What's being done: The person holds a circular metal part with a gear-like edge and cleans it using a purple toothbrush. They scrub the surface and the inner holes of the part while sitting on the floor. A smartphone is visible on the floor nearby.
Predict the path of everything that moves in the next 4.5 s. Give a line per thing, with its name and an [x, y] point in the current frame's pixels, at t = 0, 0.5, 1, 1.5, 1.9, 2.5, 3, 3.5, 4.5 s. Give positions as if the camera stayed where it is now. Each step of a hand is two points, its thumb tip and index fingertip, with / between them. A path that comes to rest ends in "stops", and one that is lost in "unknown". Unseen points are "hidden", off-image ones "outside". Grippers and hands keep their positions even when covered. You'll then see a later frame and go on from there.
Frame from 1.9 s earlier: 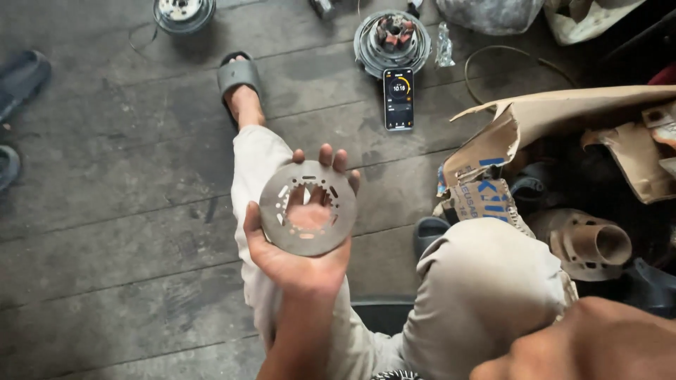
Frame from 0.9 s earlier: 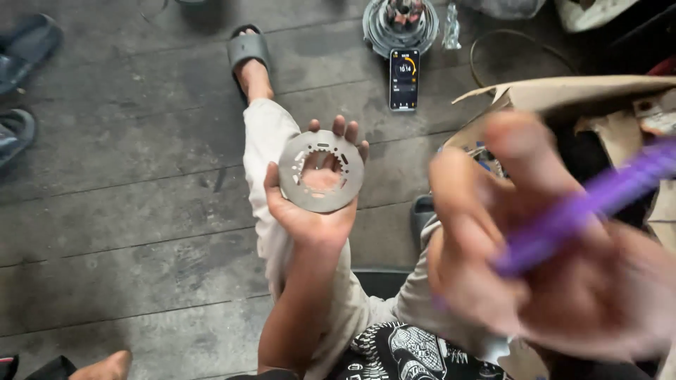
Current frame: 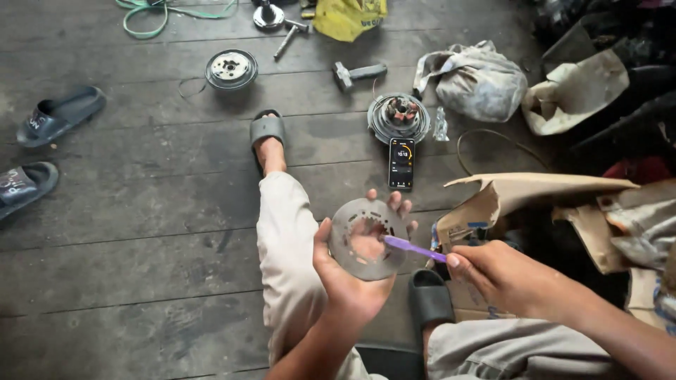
round metal plate with toothed center hole: [369, 239] [363, 239] [364, 238] [360, 236] [357, 239] [357, 239] [353, 237] [351, 236] [366, 252]
purple toothbrush: [428, 253] [423, 277] [433, 249] [429, 253] [431, 243] [427, 237] [425, 275] [423, 254] [439, 261]
left hand: [329, 220]/[370, 193] [325, 222]/[365, 190] [323, 225]/[364, 191] [316, 225]/[361, 187] [314, 227]/[356, 189] [313, 227]/[354, 189] [309, 226]/[349, 188] [308, 226]/[347, 190] [322, 239]/[364, 201]
right hand: [452, 263]/[468, 282] [452, 277]/[468, 297] [455, 260]/[471, 282] [453, 264]/[472, 283] [455, 256]/[470, 277] [450, 257]/[459, 266] [454, 290]/[459, 283] [455, 266]/[464, 275] [469, 270]/[487, 280]

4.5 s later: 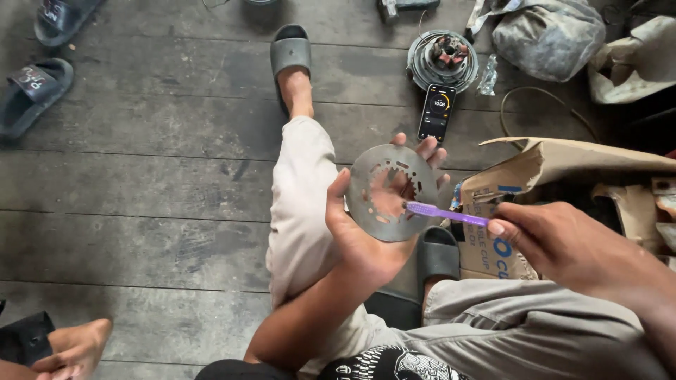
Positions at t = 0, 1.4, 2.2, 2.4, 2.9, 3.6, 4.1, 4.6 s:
round metal plate with toothed center hole: [392, 192] [368, 281] [360, 190] [370, 203] [336, 185] [344, 201] [367, 232] [383, 228]
purple toothbrush: [465, 218] [465, 238] [438, 200] [451, 197] [472, 206] [441, 237] [462, 231] [483, 223]
left hand: [347, 172]/[399, 136] [307, 233]/[395, 228] [304, 154]/[385, 113] [307, 167]/[407, 124] [273, 150]/[361, 121] [311, 163]/[377, 158] [354, 189]/[375, 206] [368, 189]/[390, 186]
right hand: [496, 231]/[514, 244] [493, 265]/[485, 276] [469, 223]/[476, 241] [489, 217]/[483, 212] [506, 224]/[512, 236] [479, 248]/[488, 255] [496, 246]/[517, 259] [523, 249]/[524, 255]

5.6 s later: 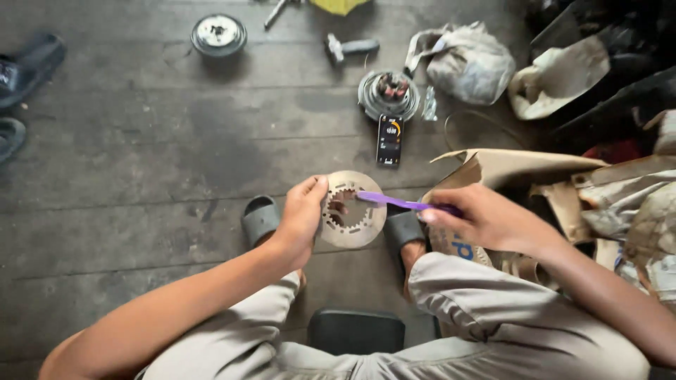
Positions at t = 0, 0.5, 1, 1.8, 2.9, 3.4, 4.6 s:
round metal plate with toothed center hole: [350, 209] [375, 208] [383, 174] [357, 171] [354, 182] stops
purple toothbrush: [407, 204] [399, 165] [422, 140] [431, 200] [431, 204] [435, 187] [426, 206]
left hand: [327, 178]/[342, 180] [352, 174]/[362, 179] [363, 180]/[378, 186] [335, 174]/[355, 186] [330, 179]/[346, 196] stops
right hand: [428, 213]/[444, 223] [402, 195]/[412, 215] [417, 174]/[423, 196] [454, 194]/[457, 214] [454, 200]/[466, 221] [455, 193]/[469, 209] [451, 205]/[451, 215]

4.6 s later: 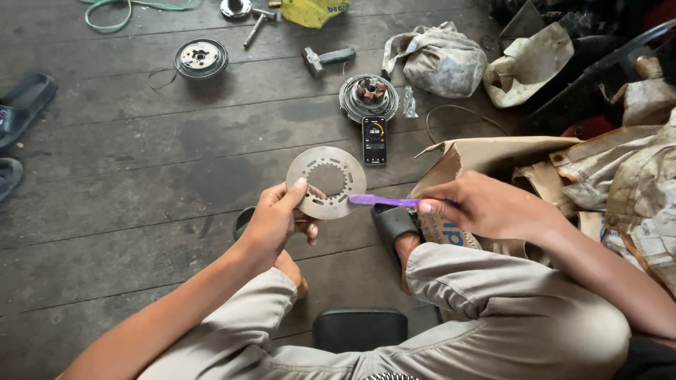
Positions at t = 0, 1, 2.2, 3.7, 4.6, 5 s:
purple toothbrush: [401, 202] [406, 187] [408, 180] [421, 179] [398, 177] [401, 173]
right hand: [424, 198]/[427, 208] [434, 190]/[447, 205] [442, 186]/[454, 206] [448, 172]/[452, 203] [440, 174]/[452, 196] [448, 172]/[457, 197]

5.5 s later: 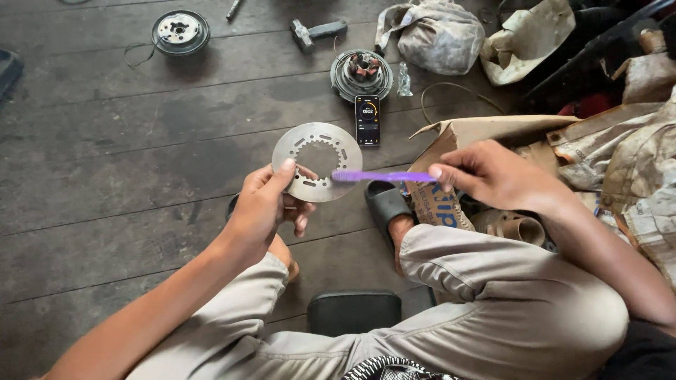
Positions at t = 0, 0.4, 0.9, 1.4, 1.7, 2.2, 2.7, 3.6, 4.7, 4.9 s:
purple toothbrush: [394, 176] [403, 152] [404, 151] [401, 162] [402, 157] [398, 172] [396, 177] [395, 167] [404, 152] [405, 151]
right hand: [437, 169]/[447, 187] [440, 162]/[453, 183] [440, 164]/[451, 176] [438, 167]/[454, 179] [440, 166]/[450, 177] [441, 171]/[451, 187] [431, 185]/[446, 191] [428, 177]/[441, 189] [431, 171]/[437, 181] [433, 160]/[445, 181]

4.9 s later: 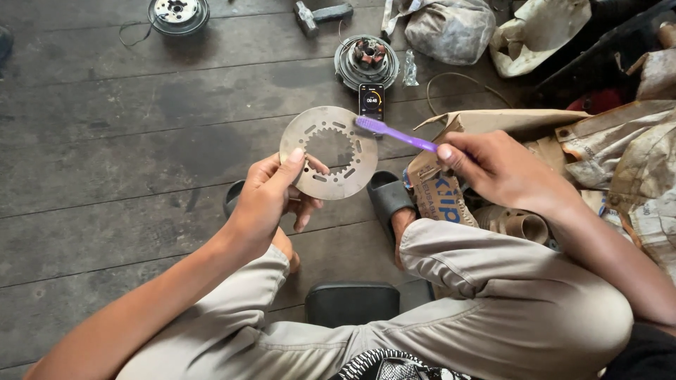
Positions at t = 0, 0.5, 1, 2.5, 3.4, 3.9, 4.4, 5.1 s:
round metal plate with toothed center hole: [328, 152] [327, 151] [325, 149] [318, 169] [331, 199] [339, 214] [315, 178] [325, 191]
purple toothbrush: [414, 141] [414, 152] [414, 160] [411, 179] [410, 179] [404, 175] [406, 171] [401, 164]
left hand: [296, 152]/[321, 169] [296, 152]/[321, 173] [294, 150]/[319, 171] [270, 134]/[297, 181] [298, 152]/[311, 210] [317, 165]/[317, 221] [273, 141]/[295, 188] [287, 149]/[306, 200]
right hand: [443, 151]/[454, 173] [442, 166]/[455, 181] [443, 172]/[453, 184] [440, 184]/[454, 195] [441, 185]/[450, 194] [433, 181]/[448, 190] [437, 182]/[446, 190] [433, 174]/[443, 180]

